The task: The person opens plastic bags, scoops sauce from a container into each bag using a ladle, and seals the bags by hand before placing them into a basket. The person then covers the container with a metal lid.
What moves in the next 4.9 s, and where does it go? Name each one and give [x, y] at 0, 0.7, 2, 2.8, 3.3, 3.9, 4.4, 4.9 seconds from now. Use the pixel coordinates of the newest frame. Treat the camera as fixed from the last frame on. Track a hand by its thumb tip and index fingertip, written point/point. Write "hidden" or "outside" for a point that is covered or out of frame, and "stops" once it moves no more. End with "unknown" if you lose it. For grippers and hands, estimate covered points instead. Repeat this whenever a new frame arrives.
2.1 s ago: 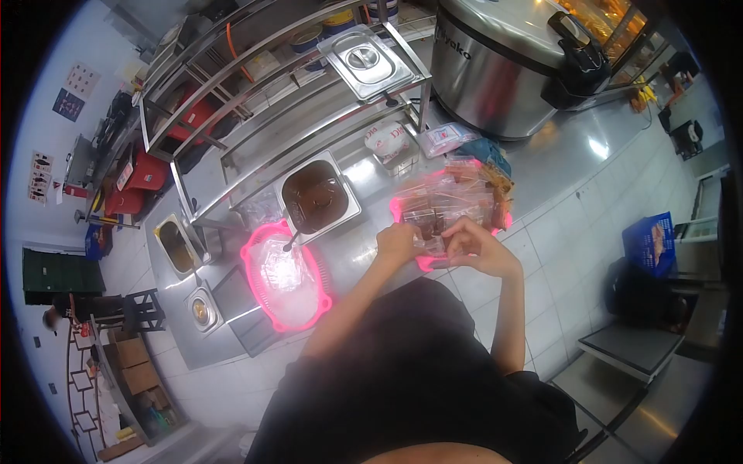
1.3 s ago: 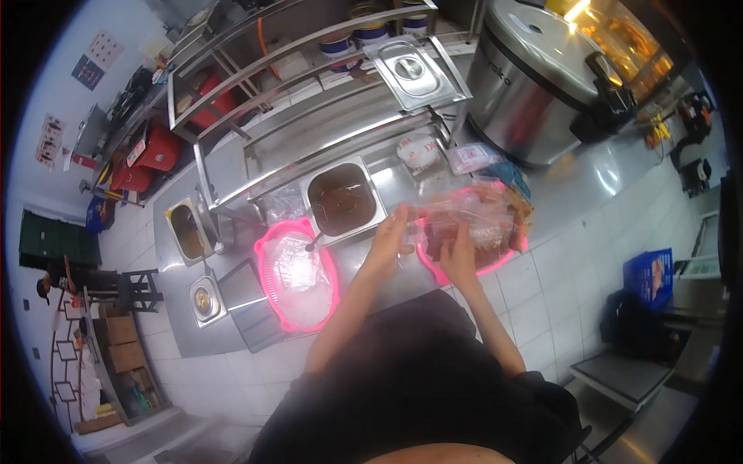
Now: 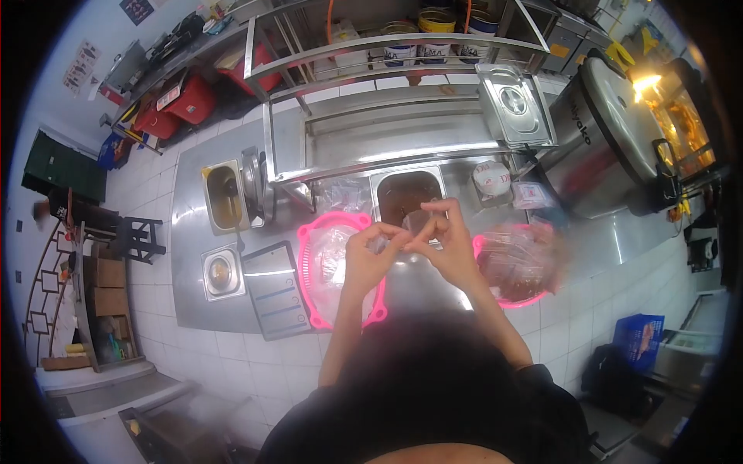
black ladle: hidden hidden [432, 216] [455, 194] [487, 163] [471, 172] [470, 171] [437, 235]
small clear plastic bag: [412, 230] [400, 231] [320, 242] [390, 207] [430, 190] [425, 178] [420, 190] [410, 215]
left hand: [407, 233]/[404, 231] [414, 234]/[399, 215] [347, 245]/[324, 206] [398, 220]/[386, 183] [439, 206]/[433, 169] [431, 191]/[421, 153] [424, 204]/[415, 163] [416, 222]/[409, 186]
right hand: [413, 236]/[424, 205] [422, 234]/[420, 199] [448, 197]/[460, 181] [501, 181]/[518, 173] [559, 157]/[579, 144] [526, 199]/[557, 190] [544, 171]/[568, 159] [467, 198]/[491, 180]

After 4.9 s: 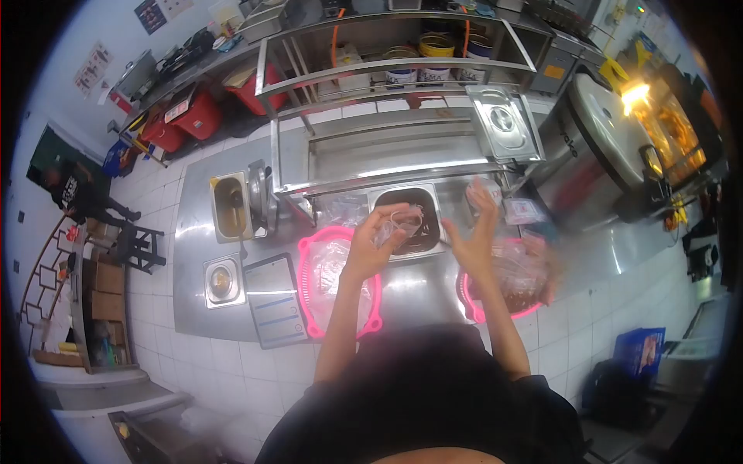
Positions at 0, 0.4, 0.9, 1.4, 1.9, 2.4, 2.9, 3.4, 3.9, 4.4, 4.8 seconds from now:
small clear plastic bag: [403, 223] [468, 256] [513, 302] [500, 305] [488, 283] [490, 284] hidden hidden hidden hidden hidden
small clear plastic bag: hidden hidden hidden hidden hidden hidden [458, 267] [425, 239] [414, 241] [432, 236] [432, 245]
left hand: [408, 229]/[402, 197] [455, 246]/[460, 237] [505, 296]/[506, 292] [503, 303]/[499, 300] [488, 278]/[478, 268] [487, 273]/[478, 262] [456, 238]/[468, 233] [415, 224]/[411, 228] [390, 221]/[383, 224] [433, 247]/[423, 242] [429, 251]/[425, 250]
right hand: [456, 208]/[477, 190] [489, 257]/[520, 230] [530, 302]/[554, 285] [513, 302]/[526, 289] [497, 275]/[508, 260] [486, 288]/[503, 268] [456, 264]/[478, 231] [438, 242]/[455, 206] [449, 239]/[466, 216] [428, 249]/[442, 225] [423, 262]/[436, 223]

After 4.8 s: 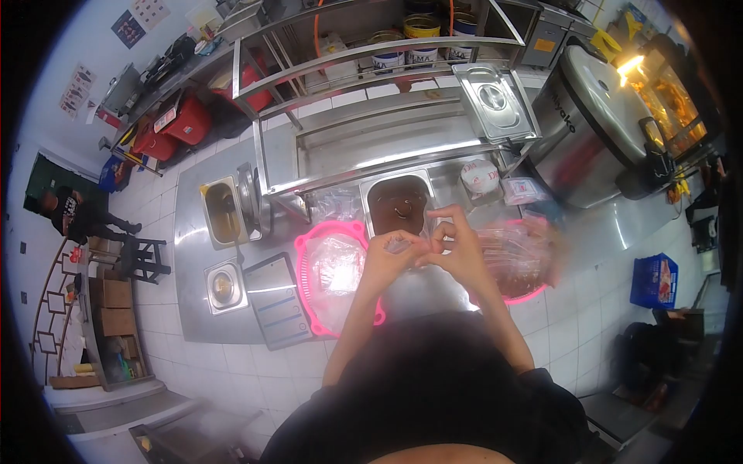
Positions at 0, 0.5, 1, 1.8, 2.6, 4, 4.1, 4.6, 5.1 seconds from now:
black ladle: [422, 235] [422, 235] [422, 235] [422, 235] [422, 220] [461, 173] [461, 171] [455, 173] [451, 176]
small clear plastic bag: [427, 237] [421, 234] [404, 230] [367, 238] [331, 250] [413, 201] [414, 198] [408, 193] [405, 198]
left hand: [425, 243]/[421, 242] [424, 242]/[414, 246] [407, 240]/[395, 238] [385, 253]/[374, 218] [348, 258]/[331, 228] [425, 217]/[413, 179] [426, 215]/[412, 177] [417, 207]/[405, 167] [415, 216]/[400, 172]
right hand: [419, 254]/[430, 213] [429, 242]/[432, 217] [432, 229]/[423, 210] [427, 235]/[431, 205] [428, 214]/[427, 193] [507, 169]/[531, 138] [510, 169]/[535, 139] [514, 171]/[534, 161] [498, 170]/[515, 151]

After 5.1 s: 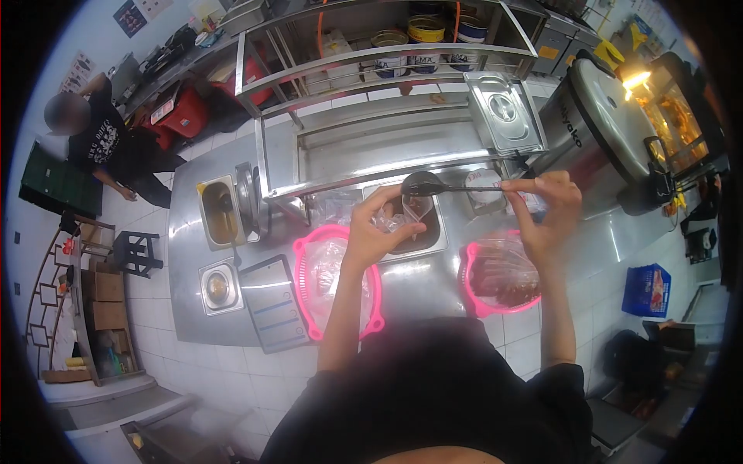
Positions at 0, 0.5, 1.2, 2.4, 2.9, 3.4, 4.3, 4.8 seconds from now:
black ladle: [460, 188] [426, 188] [394, 188] stops
small clear plastic bag: [414, 210] [395, 229] [506, 286] hidden hidden hidden hidden hidden
small clear plastic bag: hidden hidden hidden [436, 270] [432, 254] [429, 267] [427, 263] [408, 296]
left hand: [424, 228]/[411, 183] [396, 237]/[391, 215] [497, 273]/[493, 274] [408, 245]/[412, 251] [411, 249]/[417, 246] [394, 252]/[395, 241] [412, 262]/[390, 244] [412, 295]/[396, 283]
right hand: [511, 187]/[533, 173] [461, 216]/[474, 190] [519, 281]/[538, 263] [463, 259]/[479, 232] [431, 266]/[457, 226] [452, 268]/[467, 246] [443, 274]/[459, 250] [406, 305]/[414, 276]

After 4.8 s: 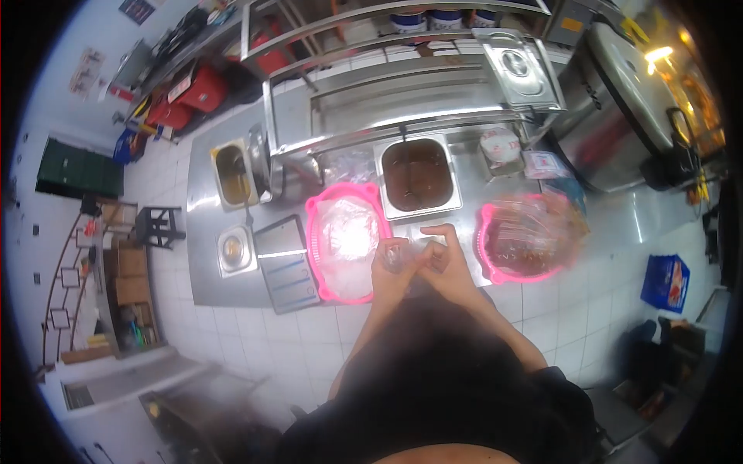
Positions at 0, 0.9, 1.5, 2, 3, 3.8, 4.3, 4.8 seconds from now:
small clear plastic bag: [414, 253] [353, 234] hidden hidden hidden hidden hidden hidden
crumpled clear plastic bag: [352, 166] [352, 166] [338, 166] [319, 225] [279, 276] [288, 284] [321, 290] [348, 294]
stack of clear plastic bags: [351, 231] [351, 231] [351, 231] [351, 231] [351, 231] [334, 246] [333, 242] [340, 232]
left hand: [419, 253]/[403, 240] [364, 259]/[355, 217] [363, 259]/[348, 210] [332, 234]/[333, 225] [295, 308]/[292, 304] [300, 297]/[279, 264] [326, 297]/[320, 271] [352, 302]/[343, 280]
right hand: [412, 263]/[422, 232] [362, 229]/[350, 214] [346, 170]/[341, 150] [330, 226]/[337, 181] [301, 278]/[293, 239] [330, 237]/[327, 216] [337, 271]/[313, 237] [348, 254]/[322, 231]

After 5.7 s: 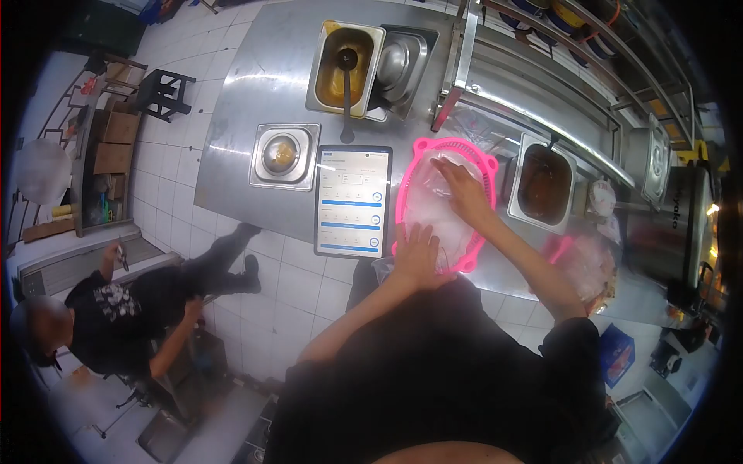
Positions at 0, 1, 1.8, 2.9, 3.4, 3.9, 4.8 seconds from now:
stack of clear plastic bags: [442, 189] [489, 202] [450, 260] [468, 241] [487, 268] [539, 260] [482, 279]
left hand: [452, 274]/[431, 238] [455, 228]/[446, 184] [453, 249]/[453, 229] [468, 248]/[469, 206] [485, 273]/[497, 211] [469, 235]/[465, 219] [475, 280]/[491, 237]
right hand: [451, 189]/[432, 159] [487, 206]/[499, 179] [472, 269]/[483, 241] [466, 243]/[499, 220] [490, 259]/[508, 240] [551, 253]/[566, 225] [487, 280]/[498, 226]

